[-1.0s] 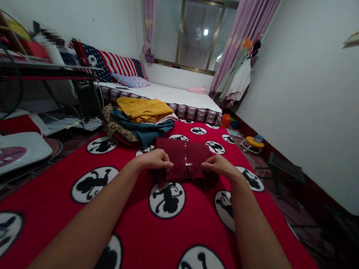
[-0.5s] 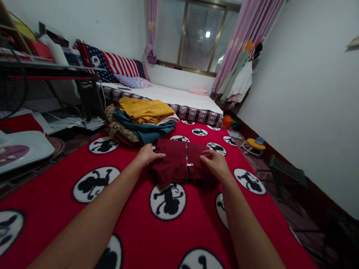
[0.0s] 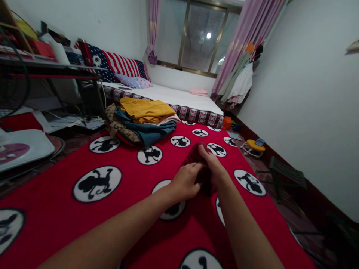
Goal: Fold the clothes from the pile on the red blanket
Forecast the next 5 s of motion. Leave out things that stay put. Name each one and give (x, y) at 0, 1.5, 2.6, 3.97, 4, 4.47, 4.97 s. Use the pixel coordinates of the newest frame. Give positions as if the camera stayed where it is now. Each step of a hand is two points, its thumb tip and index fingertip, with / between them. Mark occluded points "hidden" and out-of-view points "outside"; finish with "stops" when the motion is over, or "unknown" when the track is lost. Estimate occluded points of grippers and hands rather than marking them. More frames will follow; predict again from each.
maroon zippered top: (197, 159) (186, 156) (185, 156) (180, 162) (180, 161) (198, 138) (216, 138)
left hand: (201, 182)/(210, 170) (152, 148)/(158, 149) (170, 157)/(164, 152) (169, 154)/(166, 150) (169, 154)/(166, 150) (164, 147)/(164, 146) (165, 149)/(166, 148)
right hand: (197, 147)/(194, 154) (212, 158)/(218, 155) (204, 163)/(213, 154) (191, 164)/(200, 152) (191, 164)/(198, 152) (209, 128)/(211, 120) (220, 132)/(227, 125)

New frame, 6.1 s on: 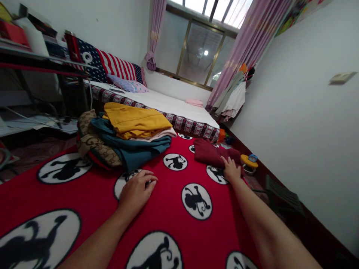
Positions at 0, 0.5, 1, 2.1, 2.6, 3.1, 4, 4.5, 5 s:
mustard yellow long-sleeved shirt: (136, 121) (136, 121) (136, 121) (148, 116) outside (208, 249) (206, 237) (219, 249) (180, 216)
left hand: (154, 181)/(158, 182) (154, 181)/(158, 182) (152, 184)/(158, 181) (145, 124)/(146, 116) (183, 256)/(205, 241) (182, 232)/(184, 212) (164, 201)/(167, 190) outside/(191, 242) (159, 193)/(162, 176)
right hand: (228, 165)/(224, 154) (213, 179)/(220, 174) (192, 201)/(190, 192) (197, 200)/(192, 198) (255, 210)/(224, 195) (235, 207)/(223, 203) (256, 213)/(248, 214) unknown

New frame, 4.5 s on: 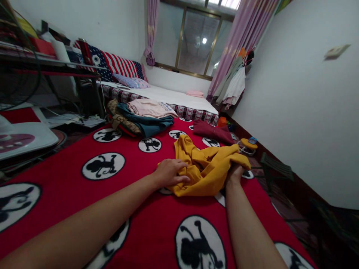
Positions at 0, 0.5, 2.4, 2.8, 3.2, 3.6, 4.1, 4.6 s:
mustard yellow long-sleeved shirt: (204, 167) (180, 154) (191, 147) (189, 153) (187, 143) (187, 154) (187, 158) (185, 157)
left hand: (190, 182)/(188, 168) (167, 141)/(168, 134) (177, 119)/(185, 107) (176, 183)/(185, 168) unknown

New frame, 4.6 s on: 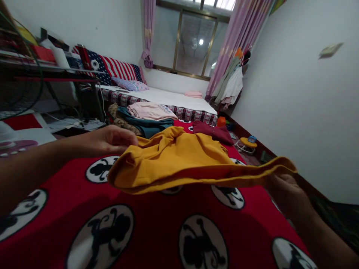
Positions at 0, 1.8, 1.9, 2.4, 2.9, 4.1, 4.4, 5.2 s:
mustard yellow long-sleeved shirt: (185, 158) (179, 195) (179, 193) (180, 196) (185, 183) (184, 191) (184, 177) (183, 189)
left hand: (134, 155)/(135, 155) (164, 144)/(164, 140) (159, 140)/(158, 138) (161, 142)/(155, 135) (160, 119)/(161, 113) unknown
right hand: (259, 174)/(248, 177) (201, 152)/(204, 152) (209, 145)/(211, 147) (211, 153)/(213, 154) (234, 131)/(239, 123) (223, 194)/(228, 196) (242, 187)/(243, 181) (196, 160)/(195, 152)

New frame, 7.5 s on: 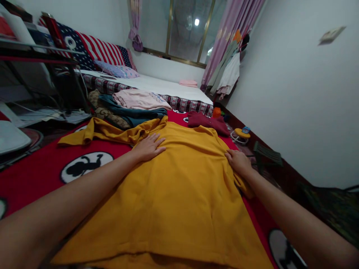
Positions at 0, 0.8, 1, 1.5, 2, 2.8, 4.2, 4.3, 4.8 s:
mustard yellow long-sleeved shirt: (179, 191) (179, 189) (179, 189) (174, 180) (175, 179) (179, 189) (191, 181) (191, 182) (197, 178)
left hand: (165, 148)/(164, 139) (163, 160)/(166, 147) (145, 203)/(163, 172) (111, 139)/(109, 128) (102, 130)/(103, 130) (153, 163)/(153, 142) (187, 160)/(181, 144) (187, 162)/(180, 146) (189, 163)/(183, 147)
right hand: (224, 153)/(225, 153) (208, 202)/(207, 199) (205, 245)/(201, 247) (173, 167)/(171, 164) (175, 167)/(172, 169) (178, 168)/(175, 163) (210, 146)/(213, 138) (205, 148)/(207, 142) (225, 135)/(226, 126)

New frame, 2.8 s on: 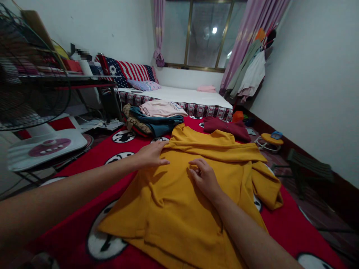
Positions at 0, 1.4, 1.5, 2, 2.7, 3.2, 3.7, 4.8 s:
mustard yellow long-sleeved shirt: (192, 190) (205, 185) (205, 186) (212, 183) (204, 174) (209, 169) (202, 177) (203, 177)
left hand: (169, 163)/(170, 145) (201, 163)/(195, 148) (201, 165)/(194, 150) (203, 166)/(197, 151) (192, 154)/(198, 143) (207, 167)/(207, 161) (189, 147)/(196, 145) (179, 144)/(182, 144)
right hand: (191, 169)/(188, 165) (226, 151)/(230, 143) (221, 153)/(223, 147) (241, 140)/(242, 130) (197, 124)/(197, 124) (194, 131)/(199, 127) (194, 136)/(188, 128) (208, 211)/(192, 206)

